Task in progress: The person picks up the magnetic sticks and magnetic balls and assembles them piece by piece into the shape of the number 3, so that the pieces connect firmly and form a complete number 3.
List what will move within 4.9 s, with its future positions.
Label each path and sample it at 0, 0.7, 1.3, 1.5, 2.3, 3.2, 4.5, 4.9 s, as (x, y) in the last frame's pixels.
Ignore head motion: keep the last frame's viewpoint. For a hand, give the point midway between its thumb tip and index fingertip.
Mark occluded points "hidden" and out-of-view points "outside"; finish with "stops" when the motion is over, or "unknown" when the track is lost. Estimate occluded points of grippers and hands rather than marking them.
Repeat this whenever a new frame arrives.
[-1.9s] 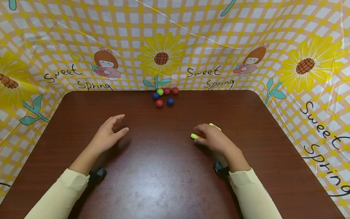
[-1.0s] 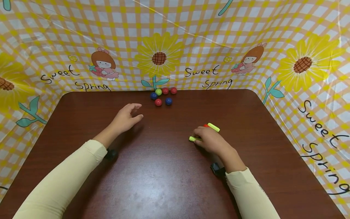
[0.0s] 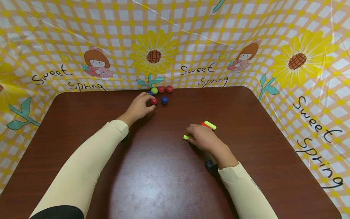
red magnetic ball: (154, 102) (155, 101) (153, 102) (151, 101) (147, 110) (149, 125) (155, 132) (155, 135)
yellow magnetic stick: (188, 138) (187, 139) (187, 138) (187, 138) (185, 133) (174, 129) (167, 133) (166, 135)
left hand: (165, 104) (167, 102) (165, 103) (163, 101) (158, 111) (161, 125) (167, 133) (166, 136)
right hand: (199, 139) (200, 139) (199, 139) (199, 139) (193, 134) (182, 130) (175, 133) (174, 136)

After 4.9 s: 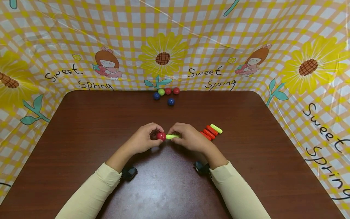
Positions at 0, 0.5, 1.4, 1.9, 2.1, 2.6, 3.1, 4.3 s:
red magnetic ball: (161, 136) (161, 142) stops
right hand: (180, 138) (178, 142) (182, 133) (183, 113) (182, 109) (182, 100) (180, 101) (182, 104)

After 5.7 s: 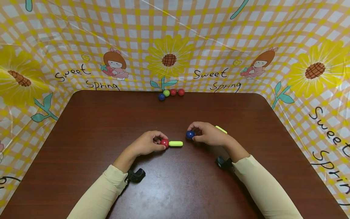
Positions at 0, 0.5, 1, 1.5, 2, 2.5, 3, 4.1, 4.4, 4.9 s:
blue magnetic ball: (190, 135) (188, 143) stops
right hand: (200, 135) (197, 142) (195, 143) (198, 141) (210, 133) (217, 135) (215, 139) stops

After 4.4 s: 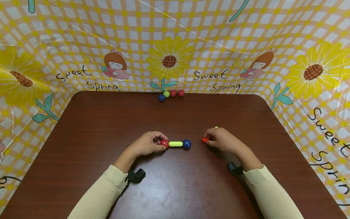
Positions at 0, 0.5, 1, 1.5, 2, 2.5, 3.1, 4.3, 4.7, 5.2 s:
red magnetic stick: (207, 141) (206, 141) (198, 132) (193, 130) (190, 130) (185, 131) (184, 133) stops
right hand: (215, 141) (214, 140) (205, 133) (201, 128) (198, 127) (194, 128) (193, 129) (194, 115) (188, 107) (183, 104)

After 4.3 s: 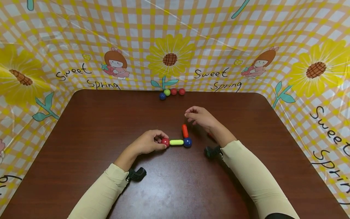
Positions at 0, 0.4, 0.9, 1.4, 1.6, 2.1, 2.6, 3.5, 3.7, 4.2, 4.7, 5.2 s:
blue magnetic ball: (162, 96) (162, 96) (162, 96) (162, 96) (162, 96) (162, 96) (162, 97) (166, 98) (169, 99) (174, 104) (179, 114) (183, 120)
left hand: (177, 143) (177, 143) (177, 143) (177, 143) (177, 143) (177, 143) (177, 143) (177, 143) (177, 142) (184, 141) stops
right hand: (195, 114) (189, 106) (183, 103) (176, 99) (175, 98) (173, 96) (171, 98) (173, 98) (176, 99) (182, 103) (188, 112) (191, 117)

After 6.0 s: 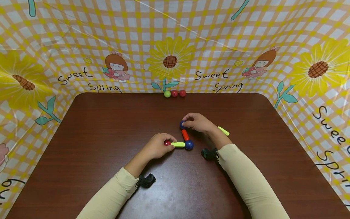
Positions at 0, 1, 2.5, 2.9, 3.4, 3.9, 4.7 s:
right hand: (192, 122) (194, 124) (194, 124) (195, 125) (195, 124) (196, 123) (207, 122)

